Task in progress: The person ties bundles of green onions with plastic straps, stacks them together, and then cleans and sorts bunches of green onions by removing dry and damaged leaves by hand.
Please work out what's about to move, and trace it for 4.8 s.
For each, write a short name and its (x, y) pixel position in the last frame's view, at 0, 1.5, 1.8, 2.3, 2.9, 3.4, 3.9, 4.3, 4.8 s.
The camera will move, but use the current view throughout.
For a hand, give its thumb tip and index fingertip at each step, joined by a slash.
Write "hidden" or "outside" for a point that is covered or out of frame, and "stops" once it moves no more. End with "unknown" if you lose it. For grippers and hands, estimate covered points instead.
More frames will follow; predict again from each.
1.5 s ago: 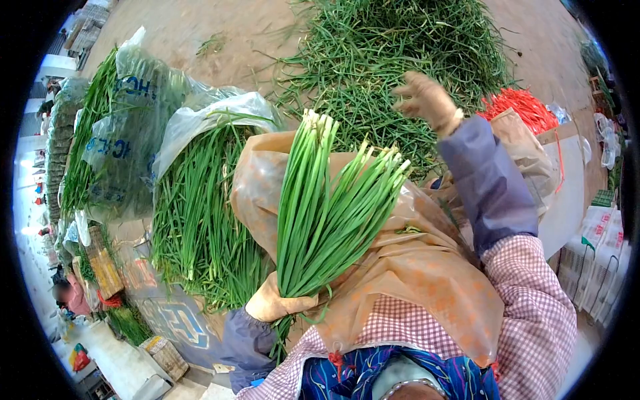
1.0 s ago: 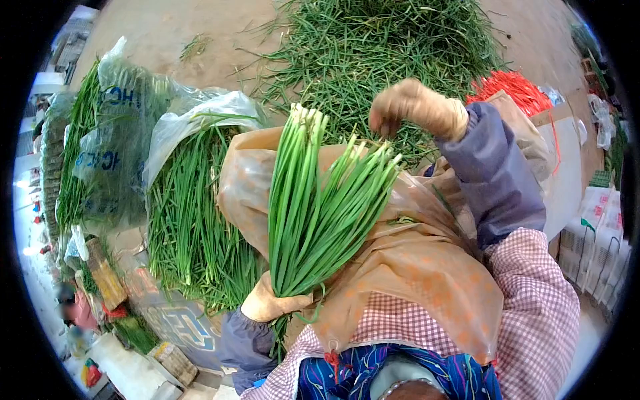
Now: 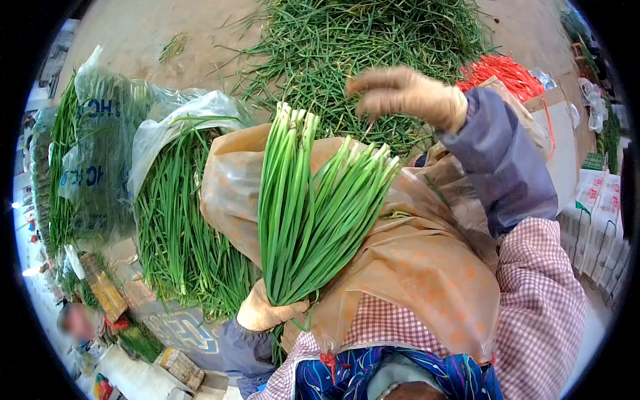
bunch of green onions: (305, 215) (336, 216) (343, 218) (351, 232) (295, 159) (352, 216) (378, 222) (384, 219) (381, 218)
left hand: (307, 308)/(305, 281) (312, 304)/(302, 261) (314, 303)/(305, 259) (315, 305)/(310, 255) (274, 267)/(253, 211) (325, 304)/(307, 262) (380, 242)/(332, 149) (384, 244)/(371, 185) (369, 236)/(362, 187)
right hand: (363, 107)/(348, 92) (367, 157)/(370, 139) (394, 86)/(388, 92) (310, 153)/(312, 168) (436, 66)/(423, 72) (363, 115)/(318, 138) (375, 118)/(328, 150) (449, 79)/(404, 68) (495, 17)/(480, 8)

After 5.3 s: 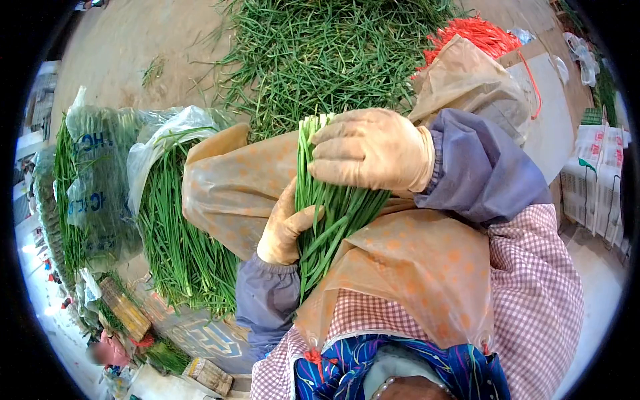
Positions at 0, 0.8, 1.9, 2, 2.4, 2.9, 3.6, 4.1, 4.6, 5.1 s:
bunch of green onions: (335, 208) (328, 202) (333, 192) (331, 193) (339, 193) (340, 187) (341, 189) (346, 191) (344, 197) (341, 191)
left hand: (320, 210)/(322, 170) (324, 214)/(319, 172) (335, 223)/(329, 176) (335, 221)/(334, 174) (346, 222)/(339, 179) (344, 209)/(328, 170) (312, 183)/(323, 167) (321, 188)/(324, 167) (323, 187)/(321, 171) (316, 184)/(318, 155)
right hand: (341, 169)/(316, 166) (353, 187)/(335, 177) (429, 80)/(376, 79) (428, 98)/(386, 94) (394, 124)/(390, 107) (386, 154)/(350, 119) (367, 125)/(355, 95) (344, 118)/(339, 107) (336, 150)/(336, 135) (397, 142)/(382, 112)

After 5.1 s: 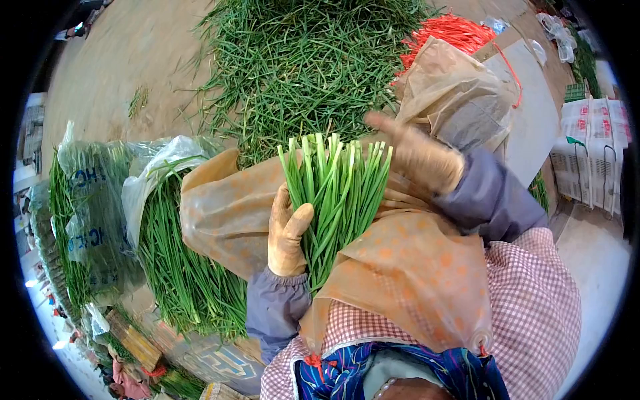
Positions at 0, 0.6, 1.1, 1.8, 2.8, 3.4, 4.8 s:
bunch of green onions: (335, 205) (294, 197) hidden (528, 158) stops
bunch of green onions: hidden hidden hidden hidden hidden (186, 283) (227, 298)
left hand: (308, 205)/(307, 175) (367, 230)/(353, 187) (365, 201)/(355, 170) (232, 283)/(219, 265) (218, 333)/(206, 332) (216, 333)/(207, 329) (265, 334)/(258, 324)
right hand: (382, 154)/(365, 124) (342, 152)/(310, 103) unknown

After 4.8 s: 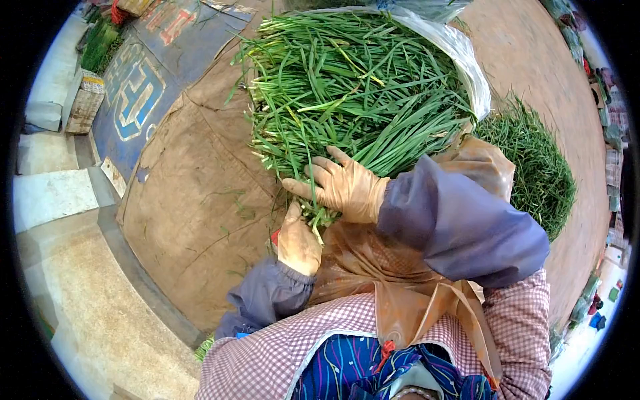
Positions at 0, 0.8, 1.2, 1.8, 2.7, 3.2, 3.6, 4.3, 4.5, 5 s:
bunch of green onions: (385, 160) (361, 139) (358, 126) (517, 121) (492, 224) (506, 278) (561, 288) (520, 274) (513, 276) (510, 257)
left hand: (302, 202)/(310, 186) (313, 126)/(311, 114) (328, 126)/(328, 110) (343, 109)/(342, 85) (283, 205)/(284, 199) (545, 220)/(544, 215) (601, 280)/(598, 209) (580, 262)/(586, 211) (541, 257)/(511, 254) (495, 288)/(490, 274)
right hand: (330, 206)/(287, 178) (351, 156)/(342, 128) (347, 141)/(338, 115) (589, 106)/(582, 90) (602, 235)/(599, 188) (547, 262)/(547, 221) (588, 271)/(594, 254) (562, 262)/(566, 236) (557, 267)/(560, 245) (537, 243)/(534, 230)

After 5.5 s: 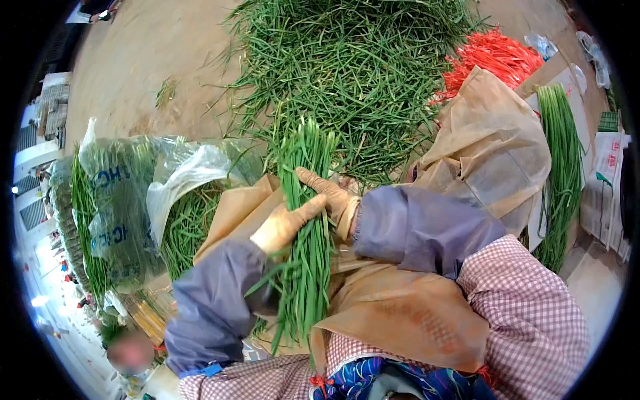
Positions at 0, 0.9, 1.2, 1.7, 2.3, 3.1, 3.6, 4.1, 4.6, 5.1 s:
bunch of green onions: (305, 225) (210, 174) (197, 214) (257, 268) (261, 262) (255, 266) (254, 262) (252, 263) (255, 257) (254, 256)
left hand: (322, 195)/(323, 200) (243, 232)/(224, 210) (246, 282)/(201, 259) (283, 327)/(263, 304) (289, 326)/(267, 301) (284, 332)/(284, 315) (284, 335)/(285, 309) (286, 331)/(288, 309) (285, 331)/(287, 314) (280, 333)/(285, 312)
right hand: (301, 167)/(289, 180) (249, 258)/(225, 227) (210, 272)/(195, 269) (258, 92)/(255, 94) (292, 89)/(291, 90) (343, 66)/(305, 60) (266, 206)/(263, 189) (252, 255)/(257, 225) (296, 129)/(291, 104) (276, 130)/(272, 107)

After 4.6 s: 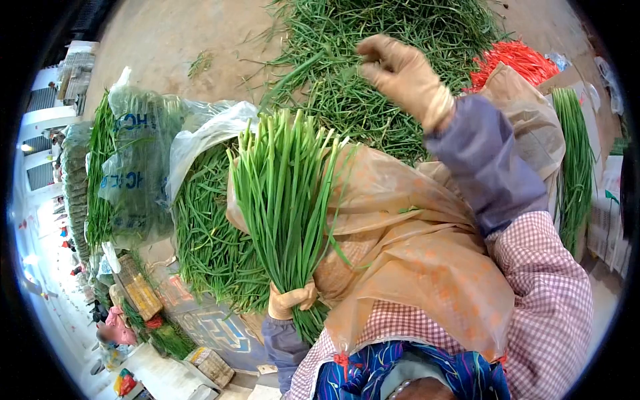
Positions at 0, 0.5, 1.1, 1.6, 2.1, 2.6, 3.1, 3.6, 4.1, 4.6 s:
bunch of green onions: (284, 205) (283, 204) (282, 203) (279, 207) (278, 206) (273, 208) (271, 207) (273, 205) (271, 207) (276, 204)
left hand: (304, 292)/(308, 274) (297, 294)/(306, 271) (294, 292)/(304, 270) (294, 294)/(306, 271) (293, 294)/(306, 264) (291, 293)/(306, 259) (289, 292)/(306, 259) (287, 295)/(304, 273) (285, 289)/(300, 281) (285, 286)/(300, 278)
right hand: (358, 68)/(354, 50) (338, 70)/(331, 58) (367, 12)/(355, 25) (384, 56)/(379, 63) (337, 146)/(327, 156) (412, 63)/(411, 65) (297, 121)/(285, 126) (361, 46)/(358, 46) (306, 180)/(306, 166) (286, 126)/(274, 123)

